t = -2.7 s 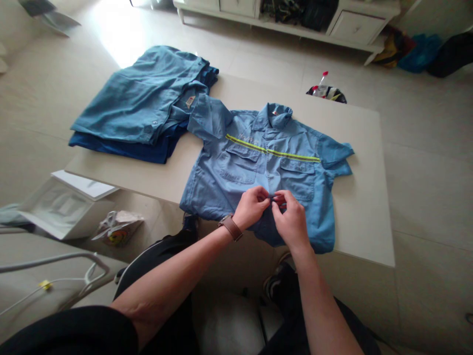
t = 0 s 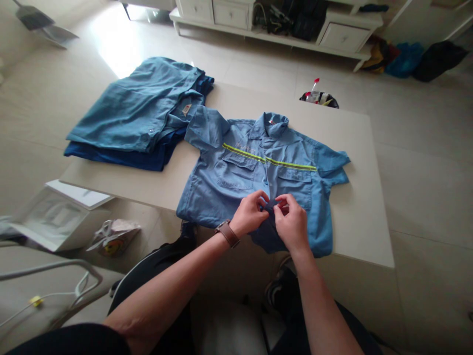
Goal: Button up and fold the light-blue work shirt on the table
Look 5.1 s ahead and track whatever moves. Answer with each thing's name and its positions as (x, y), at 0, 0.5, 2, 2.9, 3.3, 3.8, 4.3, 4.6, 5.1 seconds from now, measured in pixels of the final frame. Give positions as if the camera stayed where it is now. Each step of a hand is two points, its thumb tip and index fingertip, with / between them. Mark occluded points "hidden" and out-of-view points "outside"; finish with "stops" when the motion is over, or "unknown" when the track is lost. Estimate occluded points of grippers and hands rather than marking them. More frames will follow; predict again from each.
light-blue work shirt with yellow stripe: (264, 183) (264, 183) (266, 187) (269, 189) (270, 191) stops
left hand: (265, 214)/(270, 206) (267, 214)/(271, 205) (267, 228)/(272, 224) (265, 204)/(265, 201) (266, 204)/(269, 205) (265, 207)/(270, 210) (268, 209)/(273, 210) (276, 207)/(271, 205) (270, 208)/(266, 200)
right hand: (276, 207)/(274, 202) (276, 206)/(274, 201) (268, 213)/(263, 202) (281, 207)/(275, 204) (278, 208)/(277, 196) (275, 208)/(275, 199) stops

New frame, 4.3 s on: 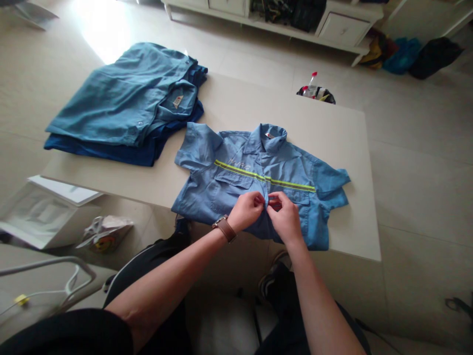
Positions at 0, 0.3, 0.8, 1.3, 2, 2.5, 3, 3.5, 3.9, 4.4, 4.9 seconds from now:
light-blue work shirt with yellow stripe: (262, 191) (262, 191) (262, 191) (263, 191) (262, 192) (263, 191) (263, 196) (264, 203) stops
left hand: (261, 206)/(266, 207) (269, 204)/(264, 202) (263, 205)/(259, 197) (266, 205)/(260, 195) (264, 209)/(265, 197) (265, 209)/(265, 197) (263, 220)/(267, 215) (261, 236)/(265, 239) (262, 222)/(267, 220) (269, 205)/(272, 201) (271, 205)/(272, 202)
right hand: (269, 206)/(267, 198) (269, 206)/(266, 198) (268, 204)/(267, 198) (270, 201)/(280, 197) (269, 201)/(277, 198) (269, 201)/(277, 199) (271, 196)/(277, 196) (270, 209)/(275, 198) (281, 202)/(280, 195) (280, 203)/(280, 199) (277, 204)/(275, 200)

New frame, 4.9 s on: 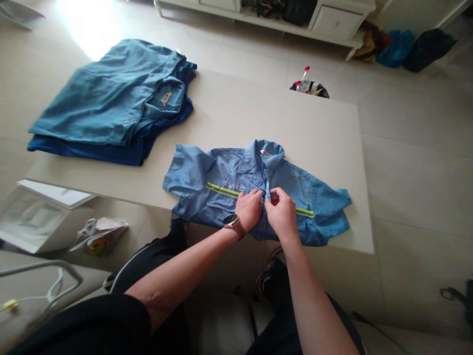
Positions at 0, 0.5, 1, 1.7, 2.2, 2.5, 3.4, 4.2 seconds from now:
left hand: (262, 201)/(264, 198) (262, 199)/(264, 200) (258, 197)/(262, 199) (264, 195)/(262, 199) (264, 194)/(258, 196) (264, 195)/(260, 195) (266, 191)/(259, 195) (268, 202)/(259, 192)

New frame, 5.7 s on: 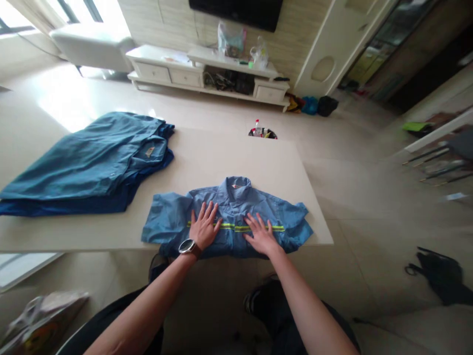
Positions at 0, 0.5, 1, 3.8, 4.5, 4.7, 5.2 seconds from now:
light-blue work shirt with yellow stripe: (231, 225) (231, 225) (231, 225) (231, 225) (231, 225) (231, 225) (224, 218)
right hand: (243, 234)/(243, 220) (243, 229)/(244, 213) (242, 207)/(242, 194) (254, 228)/(252, 217) (251, 226)/(250, 214) (252, 228)/(249, 216) (243, 193)/(241, 189)

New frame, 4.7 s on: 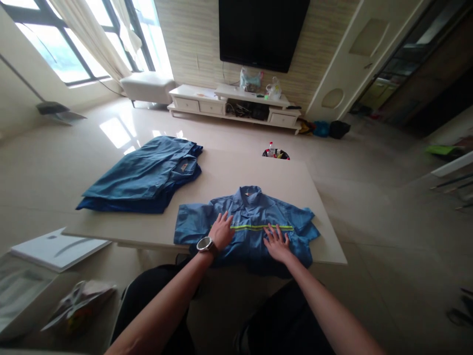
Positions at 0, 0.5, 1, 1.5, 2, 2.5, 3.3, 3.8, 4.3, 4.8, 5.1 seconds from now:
light-blue work shirt with yellow stripe: (248, 231) (246, 232) (245, 233) (247, 234) (247, 234) (248, 234) (251, 215) (250, 211) (251, 208) stops
left hand: (233, 230)/(234, 218) (244, 226)/(244, 213) (245, 226)/(244, 213) (248, 225)/(246, 214) (245, 214)/(243, 207) (245, 208)/(245, 197) (246, 177)/(245, 170) unknown
right hand: (266, 239)/(264, 228) (260, 206)/(257, 202) (263, 200)/(259, 200) (266, 200)/(269, 203) (258, 202)/(260, 193) (261, 203)/(264, 193) (258, 173)/(260, 167) (265, 164)/(265, 161) (262, 164)/(263, 162) (263, 162)/(262, 161) (267, 171)/(269, 166)

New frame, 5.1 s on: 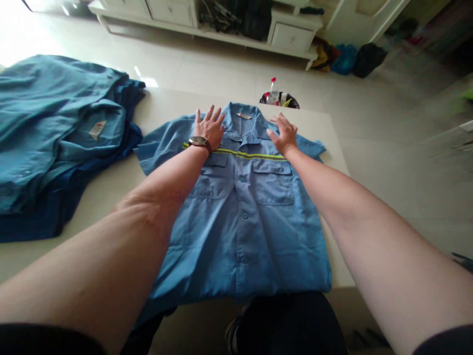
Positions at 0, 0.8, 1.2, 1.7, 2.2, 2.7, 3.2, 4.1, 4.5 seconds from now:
light-blue work shirt with yellow stripe: (240, 192) (235, 198) (231, 204) (233, 199) (233, 199) (236, 198) stops
left hand: (234, 126)/(231, 116) (259, 250)/(264, 236) (253, 258)/(260, 250) (266, 271)/(273, 262) (266, 275)/(273, 264) (263, 273)/(270, 258) (266, 274)/(273, 259) (267, 280)/(275, 264) (237, 279)/(251, 258)
right hand: (269, 132)/(271, 123) (358, 160)/(358, 152) (298, 175)/(290, 169) (272, 197)/(275, 179) (279, 200)/(273, 191) (342, 167)/(337, 167) unknown

